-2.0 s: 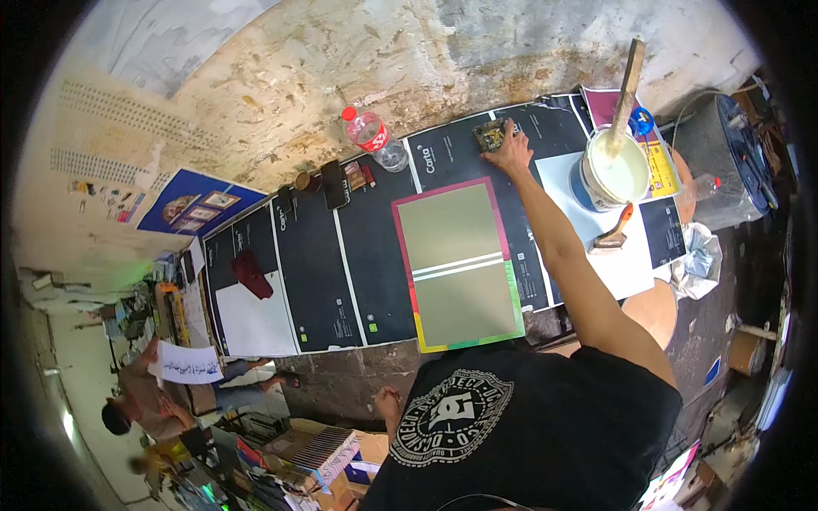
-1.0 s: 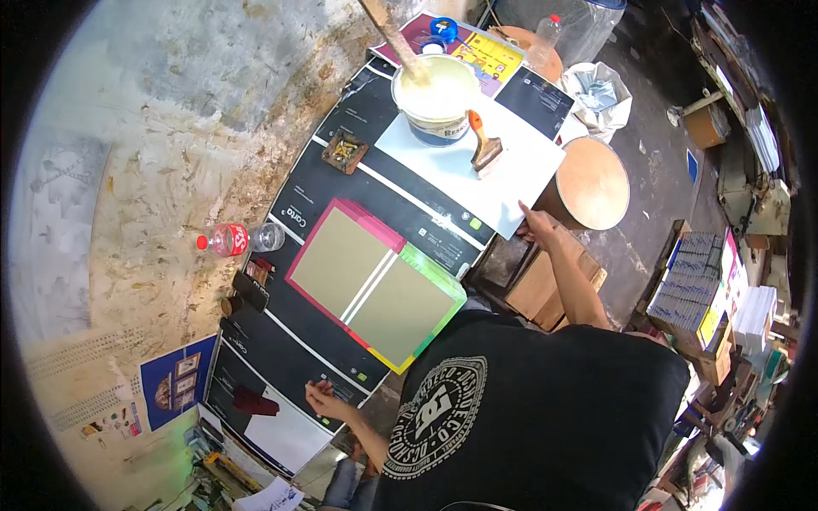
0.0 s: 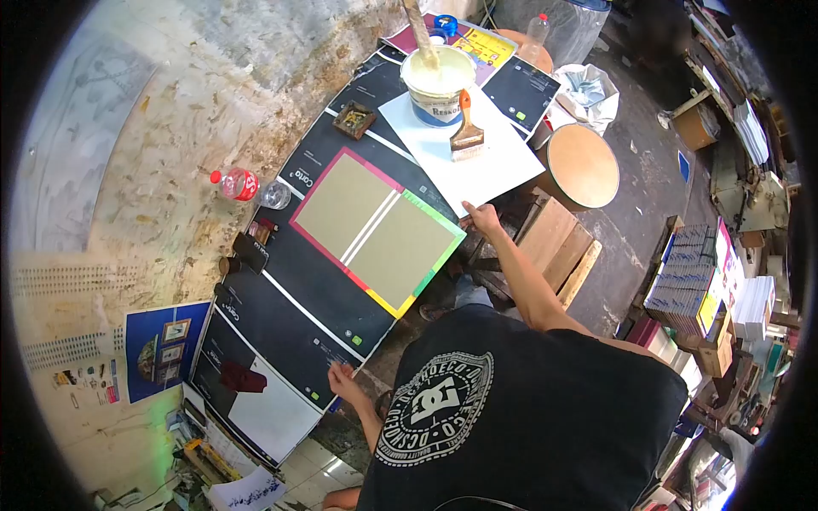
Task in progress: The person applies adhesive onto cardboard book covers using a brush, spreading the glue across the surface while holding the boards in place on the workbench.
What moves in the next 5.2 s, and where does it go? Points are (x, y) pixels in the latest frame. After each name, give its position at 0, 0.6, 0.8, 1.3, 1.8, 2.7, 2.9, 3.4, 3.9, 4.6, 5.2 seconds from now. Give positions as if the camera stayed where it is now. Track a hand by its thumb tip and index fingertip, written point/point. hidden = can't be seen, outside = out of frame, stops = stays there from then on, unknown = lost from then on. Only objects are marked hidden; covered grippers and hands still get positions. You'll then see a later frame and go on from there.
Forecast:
orange-handled wide glue brush: (467, 130) (472, 132) (472, 136) (474, 142) (471, 155) stops
white backing board: (463, 147) (466, 147) (466, 149) (466, 151) (465, 160) (467, 180) stops
glue bucket with wooden stirrer: (438, 84) (439, 83) (439, 85) (437, 89) (427, 104) (426, 117) stops
left hand: (332, 364)/(338, 360) (405, 130)/(397, 135) (396, 127)/(390, 136) (388, 129)/(386, 139) (381, 155)/(385, 158) (360, 141)/(365, 147) (257, 211)/(258, 195) (344, 406)/(350, 399) (426, 336)/(403, 306) (416, 330)/(394, 304) (416, 329)/(394, 305)
right hand: (462, 200)/(464, 218) (476, 207)/(476, 224) (477, 202)/(477, 221) (480, 215)/(482, 230) (485, 227)/(491, 248) (490, 255)/(492, 269) (492, 280)/(501, 289) (443, 311)/(440, 299) (348, 273)/(334, 238) (361, 262)/(363, 225) (361, 261)/(362, 225)

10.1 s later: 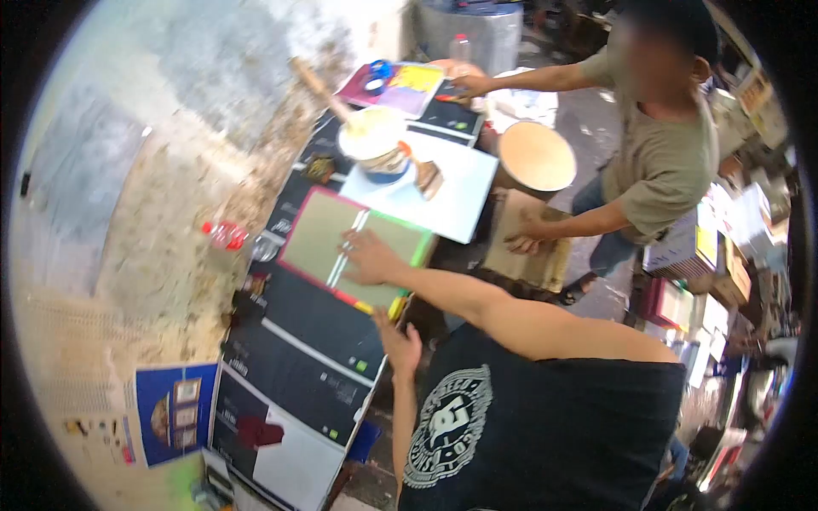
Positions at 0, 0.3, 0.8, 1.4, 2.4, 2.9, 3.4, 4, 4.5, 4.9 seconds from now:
orange-handled wide glue brush: (424, 174) (424, 174) (424, 174) (424, 174) (433, 174) (383, 91) (371, 123) (374, 128) (363, 118) (364, 114)
left hand: (409, 327)/(380, 309) (408, 325)/(381, 306) (410, 320)/(379, 305) (393, 317)/(381, 320) (395, 346)/(399, 357) (378, 361)/(388, 366) (372, 368)/(380, 369) (370, 373)/(376, 372) (327, 399)/(330, 392) (301, 402)/(302, 393)
right hand: (346, 276)/(341, 246) (346, 275)/(341, 243) (343, 276)/(342, 249) (435, 243)/(431, 227) (429, 173)/(434, 168) (385, 90)/(387, 87) (364, 120)/(370, 114) (364, 126)/(372, 120) (345, 114)/(358, 108) (341, 111)/(361, 109)

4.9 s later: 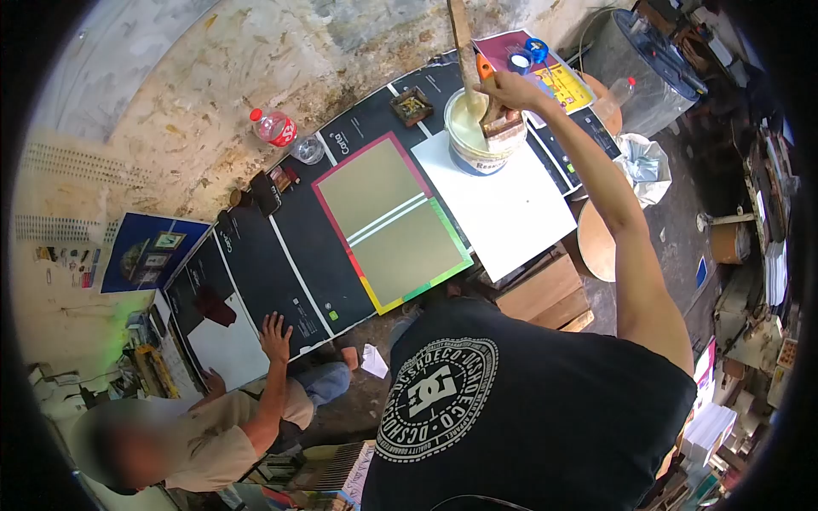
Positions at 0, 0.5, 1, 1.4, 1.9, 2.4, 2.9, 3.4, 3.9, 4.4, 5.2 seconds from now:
orange-handled wide glue brush: (496, 106) (478, 100) (354, 164) (523, 146) (431, 234) (407, 246) (406, 240) (353, 200) (374, 172) (344, 123) (310, 146)
left hand: (264, 324)/(269, 316) (354, 306)/(345, 301) (397, 314)/(363, 274) (396, 312)/(364, 275) (386, 314)/(356, 273) stops
right hand: (473, 86)/(495, 96) (460, 104)/(453, 81) (347, 164)/(353, 151) (522, 135)/(528, 142) (423, 227)/(435, 223) (400, 244)/(417, 247) (397, 233)/(411, 229) (354, 207)/(356, 197) (376, 178)/(378, 165) (341, 139)/(350, 126) (309, 150)/(312, 141)

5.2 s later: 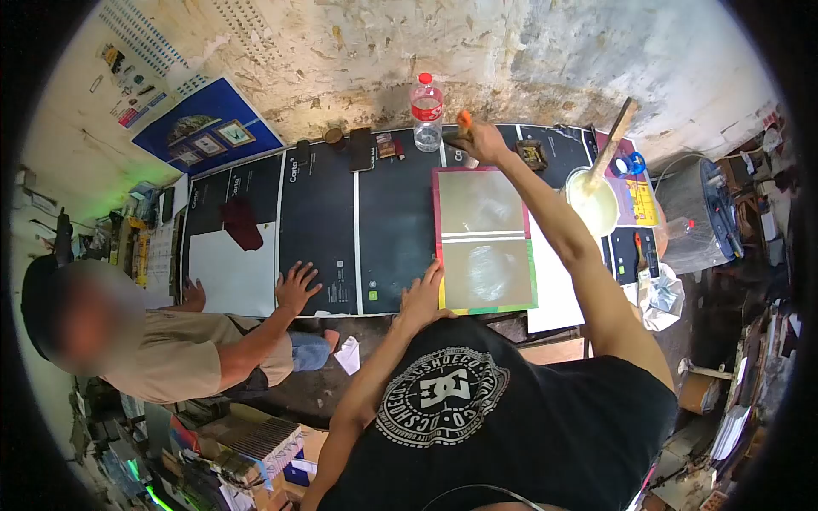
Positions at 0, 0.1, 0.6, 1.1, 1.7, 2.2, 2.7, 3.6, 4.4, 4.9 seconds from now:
orange-handled wide glue brush: (464, 138) (471, 148) (536, 155) (554, 224) (522, 221) (554, 272) (564, 306) (545, 232) (442, 137) (457, 238)
left hand: (452, 318)/(443, 270) (452, 317)/(441, 269) (452, 318)/(442, 268) (450, 317)/(441, 270) (455, 319)/(443, 267) (453, 316)/(444, 269) (455, 316)/(443, 272) (452, 318)/(445, 275) (451, 310)/(449, 271) (498, 166)/(477, 181)
right hand: (458, 140)/(462, 134) (465, 154)/(466, 148) (524, 153)/(531, 148) (545, 221)/(551, 218) (510, 217)/(522, 219) (546, 260)/(547, 276) (558, 298)/(559, 316) (532, 233)/(538, 230) (439, 144)/(438, 134) (465, 238)/(453, 226)

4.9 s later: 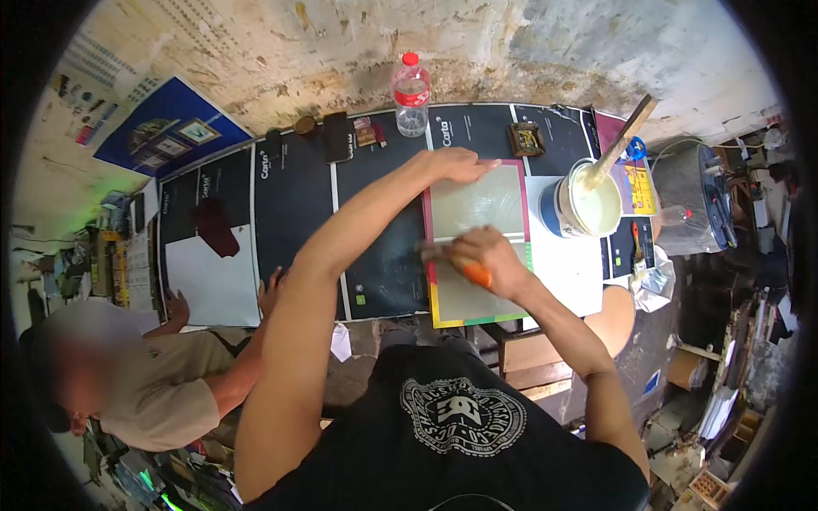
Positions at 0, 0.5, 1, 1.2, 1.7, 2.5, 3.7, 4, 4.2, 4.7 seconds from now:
orange-handled wide glue brush: (454, 261) (426, 212) (414, 282) (464, 214) (421, 269) (444, 267) (438, 353) (440, 356) (456, 318) (476, 295)
left hand: (498, 166)/(471, 178) (506, 170)/(471, 181) (506, 174)/(481, 178) (506, 167)/(490, 171) (507, 168)/(489, 170) (506, 162)/(484, 164) (502, 173)/(481, 164) stops
right hand: (463, 260)/(449, 248) (424, 227)/(420, 210) (423, 291)/(409, 275) (462, 229)/(460, 214) (424, 281)/(421, 264) (455, 277)/(443, 266) (443, 360)/(429, 342) (444, 364)/(429, 347) (462, 321)/(449, 301) (475, 304)/(459, 291)

